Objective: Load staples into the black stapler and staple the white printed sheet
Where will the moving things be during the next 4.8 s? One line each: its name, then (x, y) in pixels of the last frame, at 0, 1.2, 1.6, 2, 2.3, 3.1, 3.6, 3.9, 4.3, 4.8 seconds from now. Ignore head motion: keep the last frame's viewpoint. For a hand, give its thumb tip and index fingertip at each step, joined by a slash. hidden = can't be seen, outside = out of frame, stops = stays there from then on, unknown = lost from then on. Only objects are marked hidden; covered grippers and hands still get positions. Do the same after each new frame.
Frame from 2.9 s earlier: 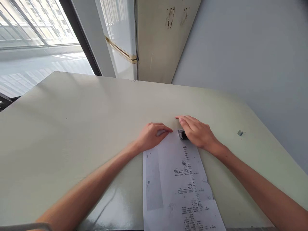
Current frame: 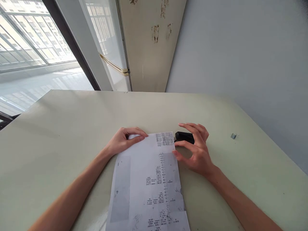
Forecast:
black stapler: (186, 137) (177, 138) (145, 129) (140, 122) (145, 126) (157, 136) (157, 136) (157, 137) (156, 136) (158, 140)
white printed sheet: (147, 182) (156, 179) (186, 162) (186, 154) (192, 144) (202, 141) stops
left hand: (145, 138)/(147, 138) (162, 147)/(166, 134) (145, 132)/(146, 125) (137, 124)/(134, 117) (141, 128)/(140, 122) (152, 138)/(153, 131) (142, 124)/(145, 122) (103, 107)/(110, 111) (109, 111)/(109, 113) (132, 120)/(132, 126)
right hand: (172, 148)/(175, 147) (177, 142)/(177, 149) (198, 120)/(195, 123) (184, 132)/(185, 124) (191, 129)/(194, 119) (184, 134)/(179, 126) (179, 141)/(169, 134) (180, 142)/(169, 136) (178, 143)/(168, 134) (166, 147)/(165, 141)

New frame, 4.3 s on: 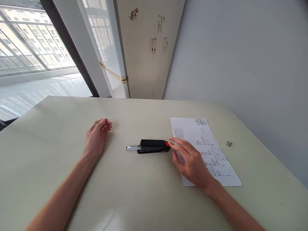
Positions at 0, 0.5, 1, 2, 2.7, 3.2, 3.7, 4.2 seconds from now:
black stapler: (154, 146) (155, 150) (157, 152) (163, 143) (165, 141) (136, 127) (124, 116) (124, 116)
narrow silver staple strip: (131, 148) (133, 144) (130, 144) (133, 151) hidden hidden (126, 149) (140, 151)
left hand: (107, 120)/(108, 122) (130, 130)/(129, 136) (126, 127)/(134, 130) (136, 134)/(141, 136) (149, 142)/(151, 136) (121, 130)/(129, 131) (116, 131)/(129, 127) (119, 128)/(136, 126)
right hand: (176, 153)/(166, 145) (164, 157)/(163, 151) (168, 151)/(170, 157) (175, 145)/(178, 153) (172, 148)/(174, 147) (140, 130)/(142, 128) (132, 132)/(127, 123) (142, 154)/(139, 150)

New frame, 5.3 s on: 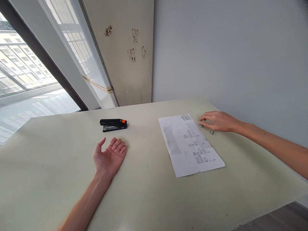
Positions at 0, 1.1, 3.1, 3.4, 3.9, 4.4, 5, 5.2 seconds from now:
left hand: (107, 138)/(109, 144) (123, 144)/(108, 152) (120, 144)/(108, 152) (118, 145)/(107, 153) (118, 142)/(107, 152) stops
right hand: (202, 123)/(201, 124) (187, 167)/(203, 172) (218, 133)/(228, 143) (214, 133)/(225, 144) stops

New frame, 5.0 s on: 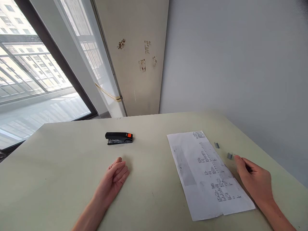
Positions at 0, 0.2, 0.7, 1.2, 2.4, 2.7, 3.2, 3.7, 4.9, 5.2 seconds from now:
white printed sheet: (204, 173) (204, 173) (204, 173) (204, 173) (183, 185) (153, 200) (131, 201) (123, 196) (119, 195) (119, 195)
wide silver staple strip: (230, 156) (230, 156) (230, 156) (227, 155) hidden hidden hidden (134, 190) stops
left hand: (126, 161)/(114, 171) (126, 161)/(114, 171) (127, 161)/(113, 171) (127, 161)/(114, 171) (139, 168)/(127, 179) (140, 174)/(138, 172) (126, 170)/(122, 154) (115, 172)/(114, 153) (114, 164)/(115, 154) (110, 158)/(111, 149)
right hand: (235, 159)/(247, 176) (234, 159)/(248, 176) (243, 156)/(239, 162) (236, 155)/(227, 153) (189, 179)/(184, 161) (161, 195)/(155, 175) (143, 206)/(136, 182) (156, 193)/(149, 191) (158, 192)/(153, 199) (158, 192)/(152, 199)

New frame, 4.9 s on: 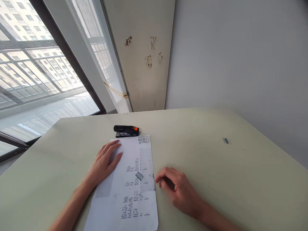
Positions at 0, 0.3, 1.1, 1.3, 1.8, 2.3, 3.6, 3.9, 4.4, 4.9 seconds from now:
black stapler: (127, 131) (127, 131) (132, 129) (149, 133) (186, 156) (183, 157) (184, 159) (186, 157) stops
left hand: (121, 155)/(122, 146) (117, 148)/(118, 140) (132, 130)/(131, 126) (149, 135)/(147, 130) (185, 161)/(182, 153) (180, 162)/(177, 150) (165, 162)/(166, 162) (157, 161)/(157, 158) (135, 174)/(138, 167) (142, 176)/(141, 175)
right hand: (162, 181)/(157, 186) (162, 181)/(157, 186) (162, 179)/(158, 185) (174, 161)/(171, 159) (199, 144)/(194, 144) (198, 145)/(189, 144) (183, 161)/(182, 156) (185, 158)/(185, 154) stops

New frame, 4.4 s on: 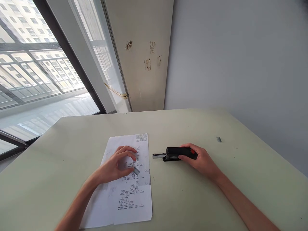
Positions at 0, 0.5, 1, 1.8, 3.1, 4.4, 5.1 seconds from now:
wide silver staple strip: (136, 171) (140, 171) (140, 155) (137, 152) (142, 159) (128, 144) (141, 151)
left hand: (132, 169)/(135, 163) (138, 171)/(137, 170) (137, 155)/(137, 156) (134, 149)/(135, 152) (146, 162)/(148, 157) (126, 146)/(128, 140) (138, 150)/(141, 151)

